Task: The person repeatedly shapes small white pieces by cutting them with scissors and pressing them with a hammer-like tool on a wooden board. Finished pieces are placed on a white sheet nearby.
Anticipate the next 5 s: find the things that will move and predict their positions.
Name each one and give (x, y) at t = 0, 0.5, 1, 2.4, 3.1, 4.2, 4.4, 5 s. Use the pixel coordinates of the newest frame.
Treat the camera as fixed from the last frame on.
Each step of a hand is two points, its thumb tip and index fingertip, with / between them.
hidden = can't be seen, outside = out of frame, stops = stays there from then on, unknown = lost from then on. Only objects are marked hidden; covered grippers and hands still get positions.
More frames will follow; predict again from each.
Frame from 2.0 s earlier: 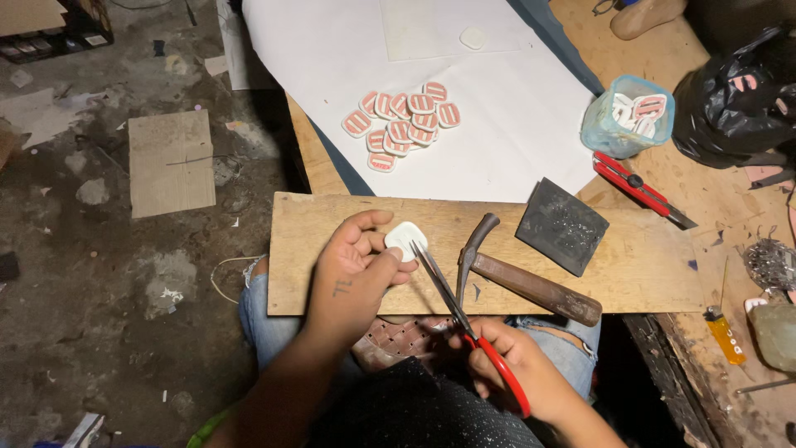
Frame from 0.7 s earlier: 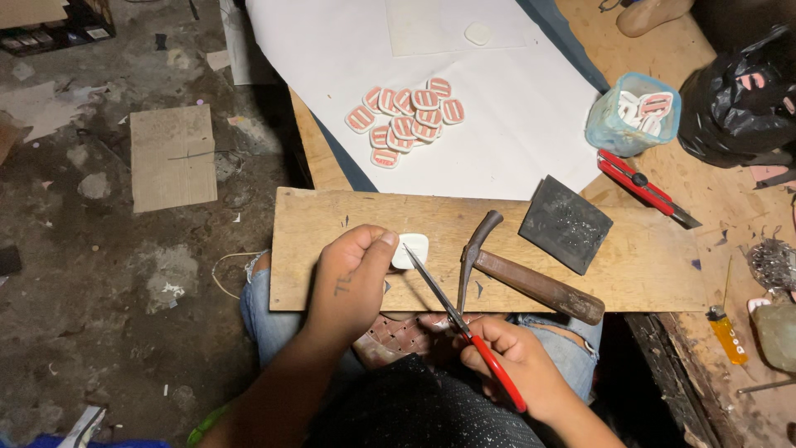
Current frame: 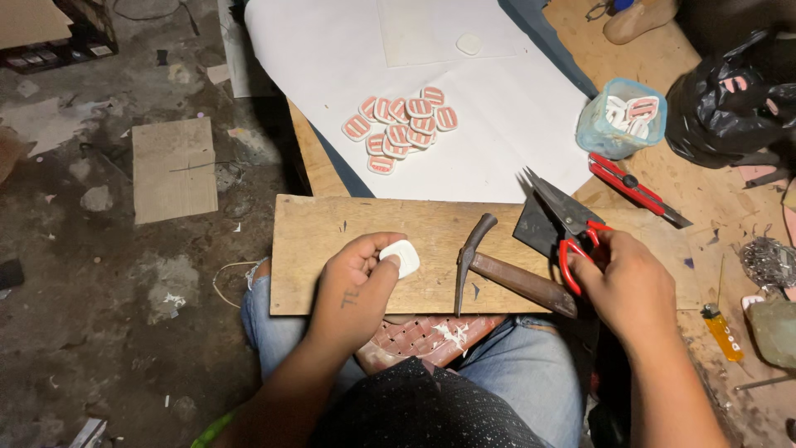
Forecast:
wooden-handled hammer: (502, 273) (502, 273) (517, 267) (508, 342) (521, 313) (497, 358) (500, 358) (516, 269)
white and pink buckle piece: (400, 258) (419, 260) (410, 254) (439, 305) (445, 289) (439, 305) (439, 309) (424, 255)
left hand: (396, 261)/(404, 241) (405, 266)/(408, 247) (396, 261)/(397, 247) (419, 305)/(422, 297) (444, 316)/(445, 304) (420, 306)/(427, 301) (418, 308)/(421, 305) (425, 284)/(431, 268)
right hand: (574, 256)/(604, 237) (539, 270)/(548, 258) (513, 293)/(543, 268) (451, 345)/(464, 312) (470, 304)/(472, 282) (439, 353)/(467, 350) (444, 350)/(472, 350) (502, 289)/(512, 263)

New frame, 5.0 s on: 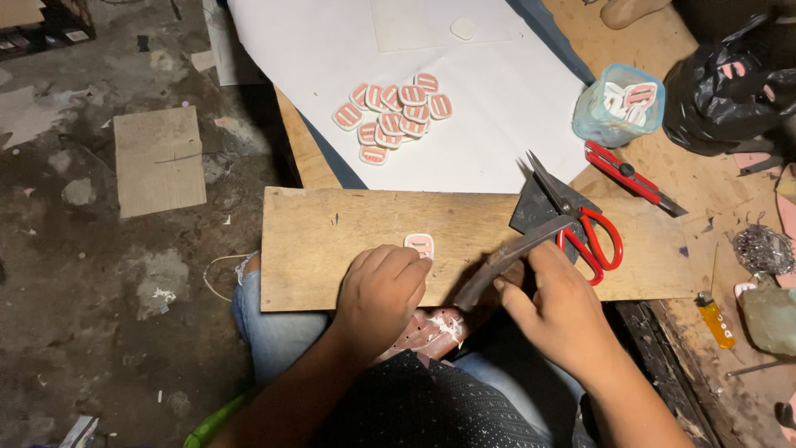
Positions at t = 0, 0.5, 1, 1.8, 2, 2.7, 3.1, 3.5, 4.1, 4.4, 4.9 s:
wooden-handled hammer: (512, 261) (476, 225) (470, 218) (482, 246) (477, 263) (463, 263) (474, 249) (479, 221) (512, 282) (498, 327) (482, 328)
left hand: (420, 277)/(426, 261) (409, 266)/(415, 255) (409, 264)/(417, 259) (403, 266)/(413, 250) (413, 268)/(415, 254) (414, 269)/(415, 257) (415, 266)/(415, 254) (422, 270)/(416, 254) (402, 251)/(409, 237) (409, 257)/(410, 246) (412, 265)/(415, 250)
right hand: (499, 280)/(508, 254) (463, 249)/(474, 238) (463, 243)/(471, 230) (466, 268)/(470, 244) (459, 280)/(461, 245) (444, 273)/(446, 236) (454, 262)/(458, 233) (468, 249)/(472, 235) (486, 303)/(494, 279) (455, 311)/(468, 273) (457, 309)/(453, 266)

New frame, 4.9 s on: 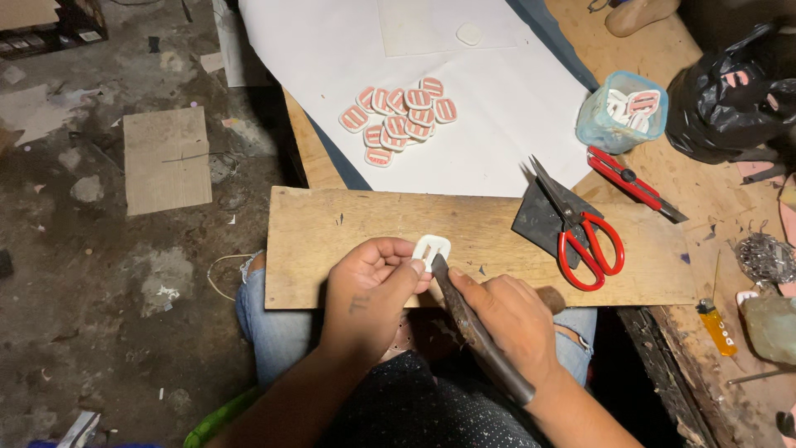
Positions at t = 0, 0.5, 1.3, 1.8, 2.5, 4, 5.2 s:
wooden-handled hammer: (483, 330) (501, 312) (490, 331) (513, 285) (458, 262) (509, 259) (479, 326)
white and pink buckle piece: (430, 251) (433, 263) (443, 281) (432, 260) (415, 267) (426, 261) (416, 292)
left hand: (414, 266)/(418, 252) (416, 269)/(422, 259) (423, 286)/(435, 286) (409, 274)/(417, 266) (416, 294)/(423, 275) (428, 288)/(420, 270) (416, 304)/(426, 307)
right hand: (458, 310)/(455, 268) (461, 310)/(466, 278) (449, 327)/(450, 291) (492, 290)/(513, 278) (440, 276)/(441, 240) (510, 289)/(507, 252) (451, 326)/(459, 298)

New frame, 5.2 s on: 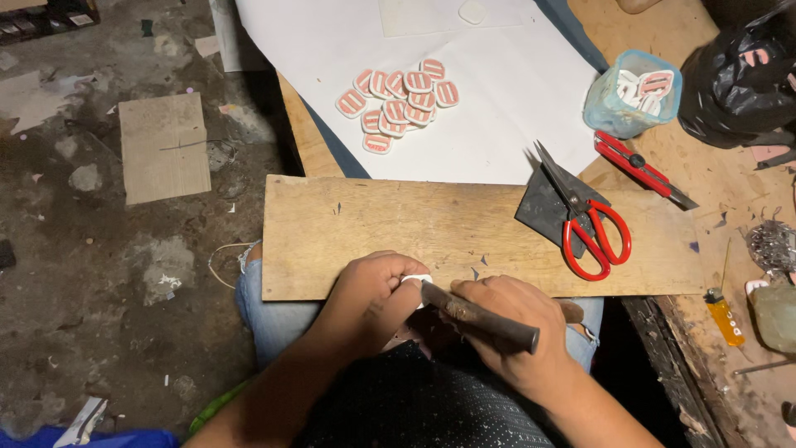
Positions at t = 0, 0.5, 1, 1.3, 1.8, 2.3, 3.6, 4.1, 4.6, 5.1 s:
wooden-handled hammer: (480, 317) (487, 317) (485, 295) (470, 326) (495, 304) (496, 243) (465, 259) (476, 241) (506, 256) (506, 256)
white and pink buckle piece: (417, 283) (416, 276) (424, 278) (424, 286) (425, 264) (419, 246) (417, 244) (421, 234) (449, 255) (644, 100)
left hand: (416, 294)/(427, 297) (407, 281)/(410, 259) (406, 288)/(418, 280) (409, 290)/(430, 284) (413, 268)/(418, 254) (404, 267)/(410, 248) (409, 264)/(412, 250) (416, 243)/(415, 232) (426, 251)/(428, 250) (420, 215)/(405, 217)
right hand: (452, 317)/(460, 289) (460, 324)/(464, 299) (456, 308)/(458, 294) (450, 316)/(449, 292) (460, 305)/(474, 291) (476, 268)/(481, 240) (453, 283)/(447, 248) (476, 261)/(474, 230) (460, 266)/(455, 253) (644, 105)/(643, 99)

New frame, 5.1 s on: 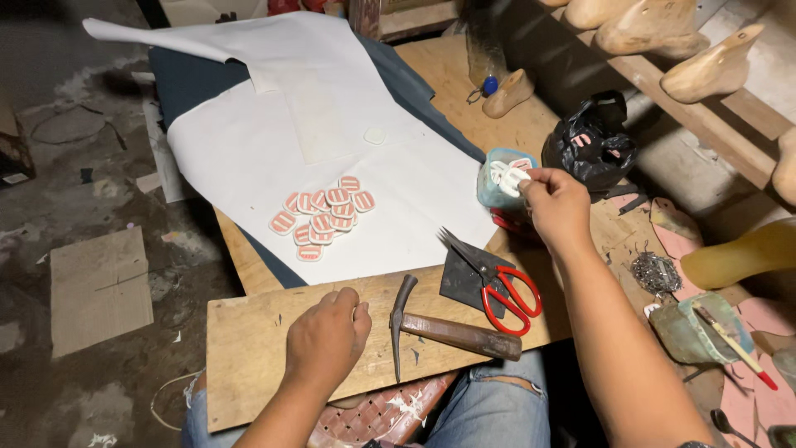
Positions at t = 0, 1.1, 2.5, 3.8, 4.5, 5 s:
red-handled scissors: (490, 276) (490, 276) (437, 373) (424, 381) (418, 388) (420, 388)
white and pink buckle piece: (515, 182) (500, 173) stops
white and pink buckle piece: (363, 200) (362, 282) (356, 305) (359, 314) (356, 320) (346, 319)
left hand: (363, 307)/(350, 311) (363, 311)/(342, 267) (349, 308)/(345, 290) (346, 323)/(347, 309) (347, 321)/(346, 307) (334, 318)/(338, 304)
right hand: (523, 182)/(522, 177) (374, 285)/(365, 260) (447, 393)/(426, 385) (430, 398)/(424, 397) (427, 409)/(418, 408) (447, 405)/(415, 408)

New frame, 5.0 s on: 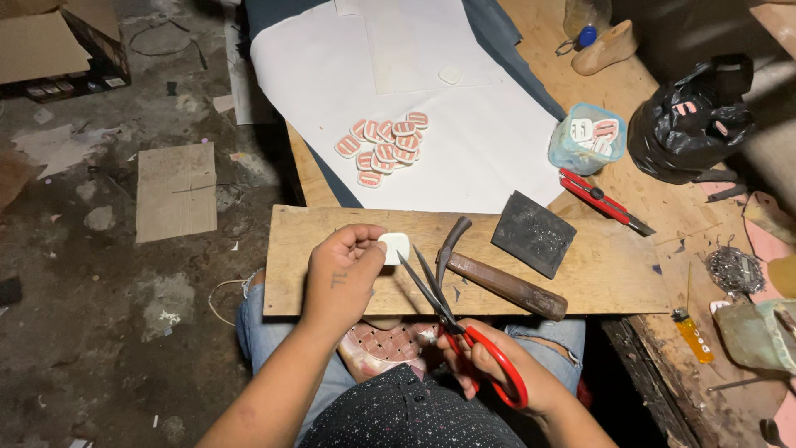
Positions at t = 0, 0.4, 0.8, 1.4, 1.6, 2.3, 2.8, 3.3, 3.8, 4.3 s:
left hand: (382, 246)/(387, 235) (386, 250)/(393, 241) (385, 252)/(392, 242) (386, 251)/(387, 235) (389, 257)/(390, 245) (388, 257)/(390, 251) (387, 257)/(389, 254) (385, 254)/(380, 233) (383, 243)/(391, 246) (377, 243)/(387, 252)
right hand: (476, 345)/(442, 345) (473, 344)/(441, 343) (452, 355)/(450, 348) (449, 356)/(444, 341) (444, 358)/(445, 342) (438, 360)/(438, 342) (437, 357)/(442, 338) (435, 366)/(446, 341) (466, 358)/(440, 349) (465, 347)/(443, 350)

